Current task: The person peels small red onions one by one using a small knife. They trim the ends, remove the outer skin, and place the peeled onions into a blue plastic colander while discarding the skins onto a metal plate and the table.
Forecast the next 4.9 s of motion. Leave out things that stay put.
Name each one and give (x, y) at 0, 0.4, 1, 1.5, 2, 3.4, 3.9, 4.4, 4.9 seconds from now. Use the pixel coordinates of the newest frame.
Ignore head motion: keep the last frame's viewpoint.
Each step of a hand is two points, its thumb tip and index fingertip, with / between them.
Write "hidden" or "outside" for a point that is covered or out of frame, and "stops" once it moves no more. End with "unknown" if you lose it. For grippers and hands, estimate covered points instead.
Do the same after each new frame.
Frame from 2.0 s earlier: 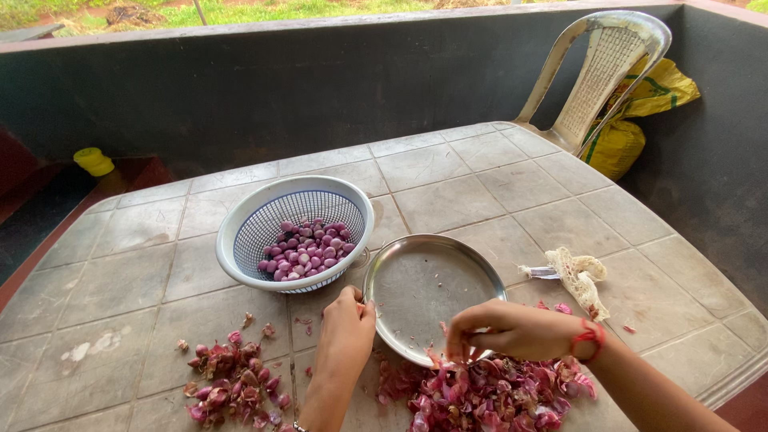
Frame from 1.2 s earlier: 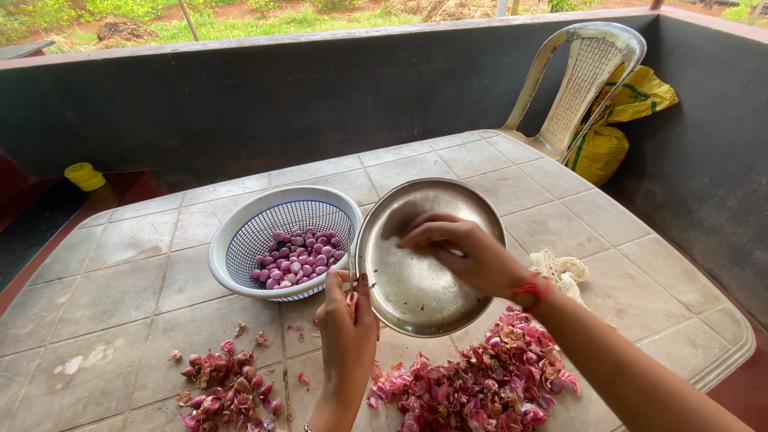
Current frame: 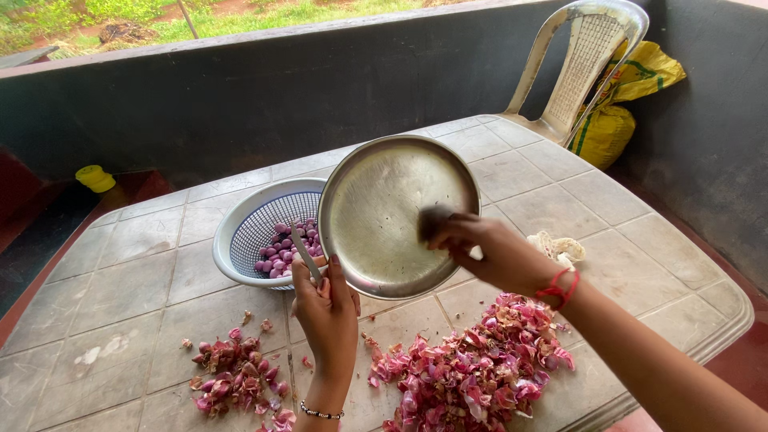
round steel plate: (398, 217) (406, 220) (421, 241) (429, 255) (426, 276) (418, 284) stops
small knife with orange handle: (312, 268) (320, 262) (336, 265) (337, 261) (350, 265) (427, 221) (424, 249) (411, 241) (401, 264)
left hand: (337, 260)/(335, 267) (342, 260)/(340, 267) (358, 263)/(356, 261) (356, 266)/(356, 269) (364, 274)/(354, 263) (430, 236)/(423, 241) (431, 265)/(423, 265) (428, 252)/(444, 260) (398, 248)/(426, 230)
right hand: (445, 266)/(428, 262) (436, 290)/(421, 286) (500, 270)/(508, 249) (482, 228)/(476, 224) (471, 250)/(469, 250) outside (535, 419)/(523, 385) (507, 359)/(501, 325) (423, 303)/(421, 275)

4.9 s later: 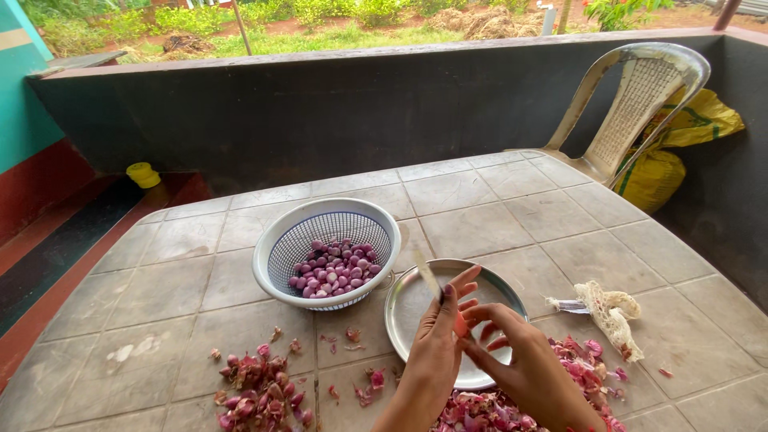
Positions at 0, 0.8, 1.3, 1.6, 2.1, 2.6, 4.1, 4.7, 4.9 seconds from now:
small knife with orange handle: (443, 301) (482, 316) stops
cream mesh bag with label: (605, 312) (605, 312) (611, 282) (626, 320) stops
large pile of pink onion skins: (528, 402) (528, 402) (528, 402) (528, 402) (495, 428) outside outside (507, 425) (509, 424)
left hand: (444, 286)/(475, 268) (452, 300)/(445, 296) (440, 285)/(447, 286) (405, 354)/(400, 331) (375, 347)/(353, 326) (367, 355)/(362, 339) (405, 398)/(371, 366) (418, 395)/(386, 356) (425, 404)/(395, 360)
right hand: (464, 347)/(464, 315) (539, 292)/(553, 270) (609, 288)/(603, 279) (607, 339)/(591, 325) (590, 384)/(560, 360) (591, 377)/(560, 356) (528, 303)/(528, 290) (505, 294)/(504, 286) (507, 287)/(505, 281)

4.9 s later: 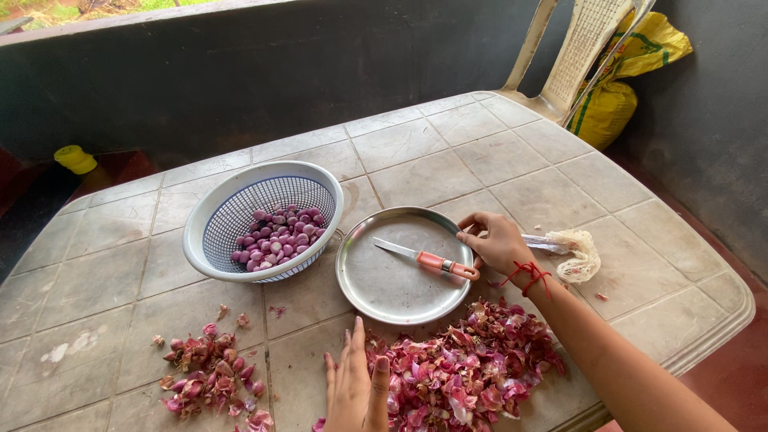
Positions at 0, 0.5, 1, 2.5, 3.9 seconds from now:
large pile of pink onion skins: (462, 366) (463, 370) (461, 381) stops
left hand: (379, 360)/(353, 321) (373, 361)/(391, 325) (385, 359)/(390, 336) (372, 321)/(354, 271) (403, 266)/(404, 226)
right hand: (460, 236)/(459, 230) (499, 280)/(485, 286) (538, 284)/(519, 281) (522, 310)/(529, 241) (436, 311)/(415, 264)

